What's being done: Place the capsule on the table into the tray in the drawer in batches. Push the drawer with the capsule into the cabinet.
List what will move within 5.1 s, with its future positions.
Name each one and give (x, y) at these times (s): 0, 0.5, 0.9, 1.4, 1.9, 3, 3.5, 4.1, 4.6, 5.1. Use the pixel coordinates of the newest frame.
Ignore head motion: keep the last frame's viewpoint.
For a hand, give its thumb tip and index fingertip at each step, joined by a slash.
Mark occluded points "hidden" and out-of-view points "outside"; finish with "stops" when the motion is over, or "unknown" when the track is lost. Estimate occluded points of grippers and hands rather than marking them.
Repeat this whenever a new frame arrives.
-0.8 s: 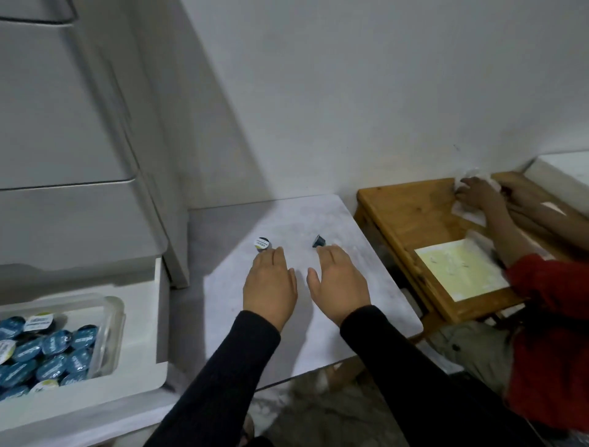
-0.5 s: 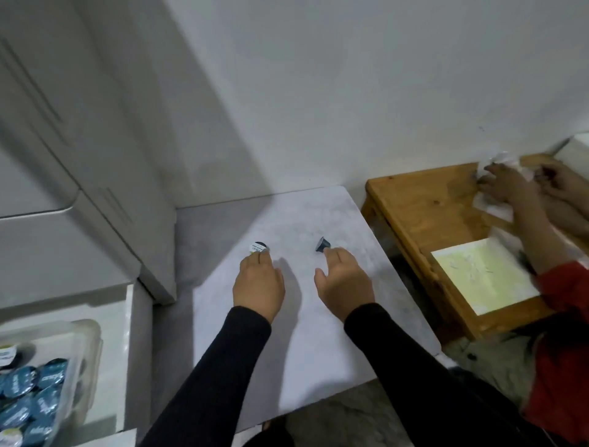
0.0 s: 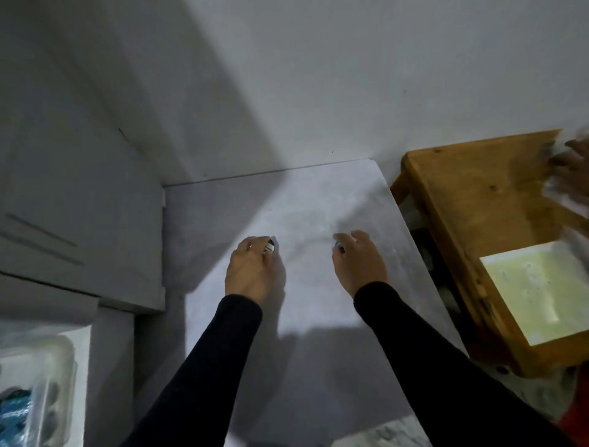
white-lidded coffee capsule: (271, 245) (280, 247) (293, 257) (298, 275) (148, 410) outside outside outside stops
blue-lidded coffee capsule: (340, 247) (333, 253) (337, 264) (331, 275) (217, 384) outside (4, 374) (16, 372) stops
left hand: (272, 249)/(277, 244) (276, 256)/(288, 245) (285, 263)/(291, 252) (281, 281)/(295, 266) (119, 431)/(119, 426) outside outside outside outside outside
right hand: (338, 245)/(336, 235) (340, 256)/(333, 252) (346, 265)/(342, 259) (352, 281)/(338, 272) (246, 386)/(219, 396) outside (10, 369)/outside outside/(6, 367) outside outside

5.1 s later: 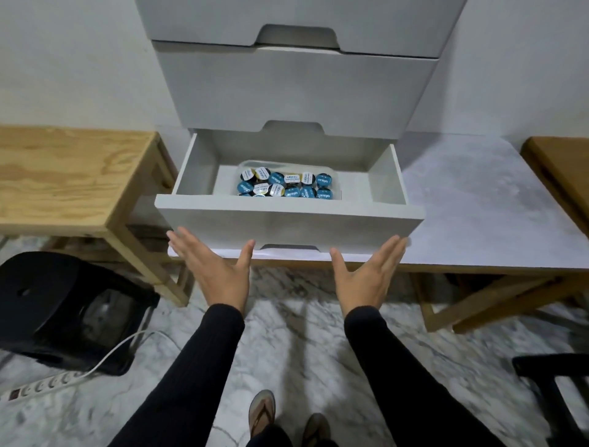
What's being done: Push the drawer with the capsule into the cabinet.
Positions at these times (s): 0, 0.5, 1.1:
white drawer: (290, 203) (287, 210) (288, 175)
left hand: (253, 238)/(180, 228) (263, 224)/(187, 218) (270, 178)/(202, 175)
right hand: (332, 246)/(398, 235) (307, 224)/(373, 222) (309, 176)/(371, 172)

